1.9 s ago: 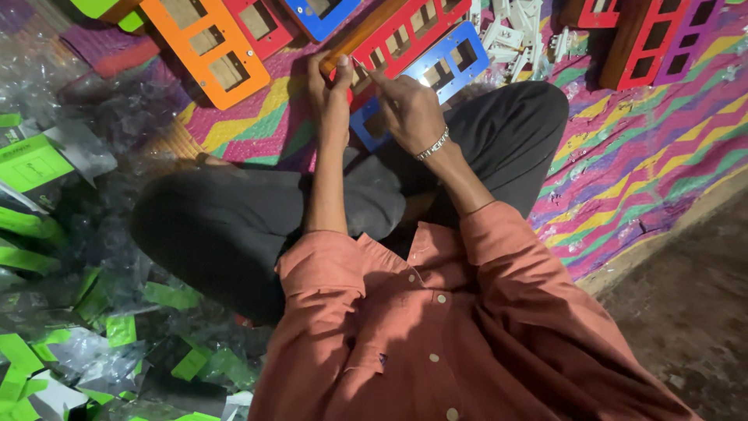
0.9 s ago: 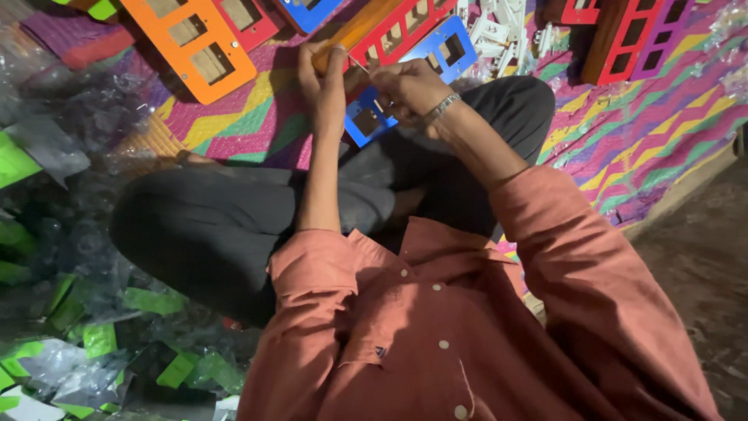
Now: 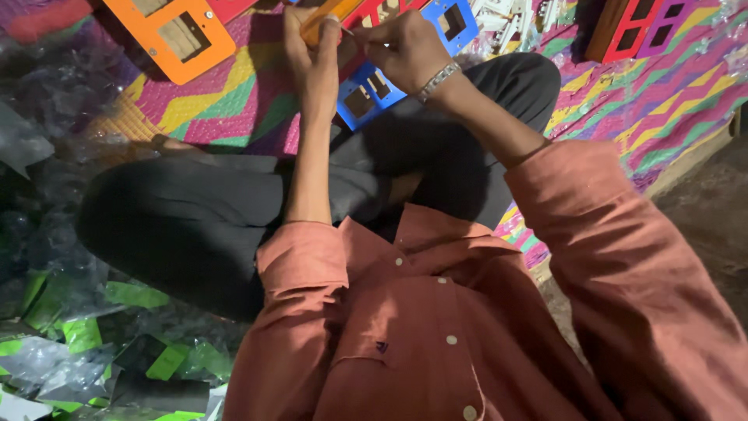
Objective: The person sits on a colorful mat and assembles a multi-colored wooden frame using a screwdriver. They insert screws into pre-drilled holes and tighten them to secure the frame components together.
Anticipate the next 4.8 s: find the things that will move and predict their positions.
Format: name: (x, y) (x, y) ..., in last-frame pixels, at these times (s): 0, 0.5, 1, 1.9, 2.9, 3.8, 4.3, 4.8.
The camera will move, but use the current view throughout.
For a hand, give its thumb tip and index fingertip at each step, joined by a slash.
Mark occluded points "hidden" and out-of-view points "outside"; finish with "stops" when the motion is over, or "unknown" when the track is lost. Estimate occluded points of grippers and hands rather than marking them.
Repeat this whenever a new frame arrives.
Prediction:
wooden box frame with red faceplate: (368, 12) (360, 7) (369, 13) (369, 19) (358, 25) stops
right hand: (362, 47)/(353, 38) (362, 42)/(350, 26) (376, 51)/(356, 42) (369, 56)/(348, 40) (368, 53)/(355, 54) (376, 55)/(352, 51) (370, 55)/(355, 42) (379, 58)/(360, 52)

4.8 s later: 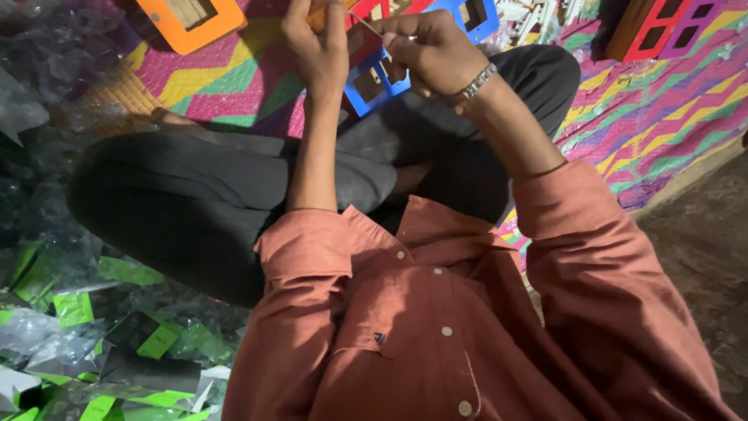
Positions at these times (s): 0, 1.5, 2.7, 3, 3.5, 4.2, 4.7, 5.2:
wooden box frame with red faceplate: (374, 7) (374, 11) (378, 21) (378, 12) (383, 12) (383, 5) outside outside
left hand: outside outside/(337, 2) (359, 2)/(345, 8) outside/(331, 5) outside outside outside outside
right hand: (389, 42)/(370, 34) (403, 49)/(370, 30) (407, 66)/(399, 36) (407, 55)/(380, 25) (390, 64)/(382, 22) (389, 65)/(380, 26) (385, 58)/(362, 40) (389, 52)/(369, 20)

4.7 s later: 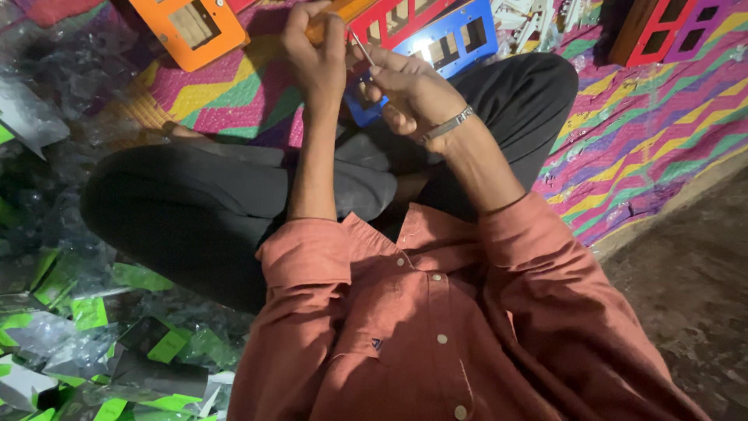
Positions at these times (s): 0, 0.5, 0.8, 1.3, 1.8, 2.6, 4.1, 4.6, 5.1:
wooden box frame with red faceplate: (381, 15) (386, 14) (381, 17) (381, 13) (368, 22) (367, 29) (370, 29) (382, 19) (385, 22)
small screwdriver: (372, 63) (384, 57) (386, 50) (374, 45) (388, 26) (382, 28) (383, 24) (378, 47) (378, 57)
left hand: (330, 16)/(327, 6) (337, 14)/(338, 7) (339, 15)/(337, 11) (335, 15)/(331, 13) (336, 14)/(331, 11) (345, 17)/(340, 13) (349, 13)/(343, 11) (336, 15)/(333, 13) (337, 15)/(333, 11)
right hand: (376, 71)/(355, 54) (381, 66)/(361, 36) (390, 65)/(364, 45) (386, 55)/(355, 28) (392, 25)/(386, 14) (398, 48)/(386, 23) (406, 49)/(376, 20) (390, 68)/(365, 34) (382, 65)/(357, 54)

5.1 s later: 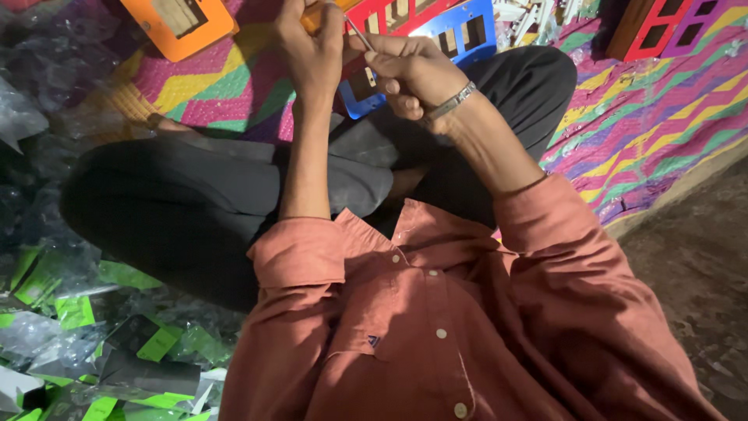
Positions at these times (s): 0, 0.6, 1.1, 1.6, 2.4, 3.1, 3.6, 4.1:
wooden box frame with red faceplate: (379, 12) (381, 16) (366, 26) (375, 21) (376, 22) (364, 29) (375, 29) (374, 29)
left hand: (328, 4)/(325, 0) (337, 8)/(329, 3) (344, 3)/(329, 12) (333, 11)/(325, 12) (338, 13)/(330, 15) (331, 9)/(323, 17) stops
right hand: (374, 57)/(349, 46) (376, 63)/(355, 59) (392, 59)/(372, 29) (381, 73)/(367, 32) (401, 57)/(381, 45) (373, 46)/(364, 44) (380, 64)/(363, 39) (376, 64)/(360, 37)

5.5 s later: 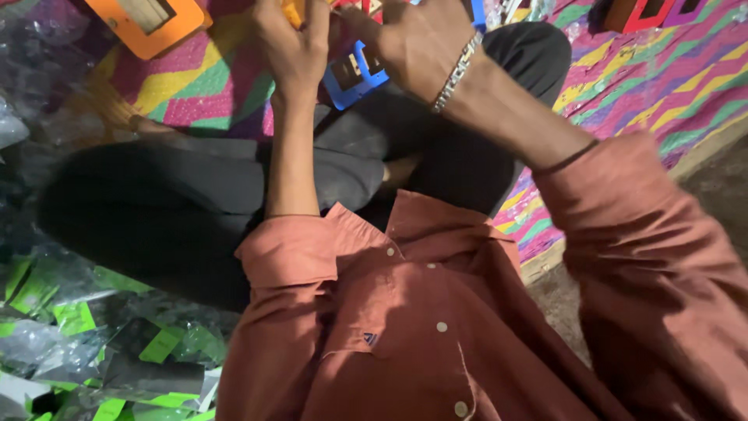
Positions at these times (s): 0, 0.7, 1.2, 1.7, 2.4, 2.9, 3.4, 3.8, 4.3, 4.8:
small screwdriver: (351, 18) (358, 40) (357, 40) (347, 28) (358, 42) (343, 37) (343, 39) (351, 46) (351, 21) (353, 41)
right hand: (379, 39)/(354, 14) (364, 48)/(344, 24) (366, 39)/(348, 43) (372, 56)/(352, 18) (366, 70)/(351, 24) (351, 66)/(345, 18) (351, 67)/(345, 22) (354, 66)/(340, 33) (387, 78)/(362, 11) (368, 45)/(347, 43)

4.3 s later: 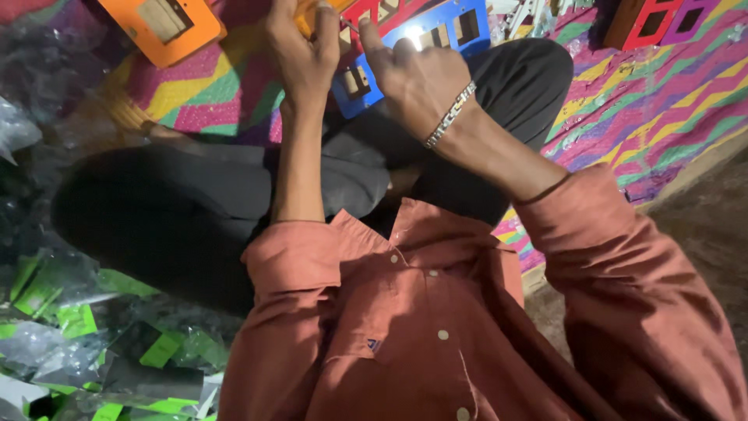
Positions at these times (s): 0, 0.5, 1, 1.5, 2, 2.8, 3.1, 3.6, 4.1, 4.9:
small screwdriver: (361, 33) (364, 52) (367, 40) (364, 43) (367, 46) (369, 47) (373, 56) (354, 57) (361, 52) (366, 56)
right hand: (394, 88)/(372, 24) (377, 57)/(358, 54) (369, 60)/(355, 39) (376, 47)/(362, 63) (374, 55)/(355, 61) (371, 64)/(356, 39) (368, 78)/(364, 39) (354, 76)/(354, 41) (363, 74)/(360, 43) (373, 75)/(362, 50)

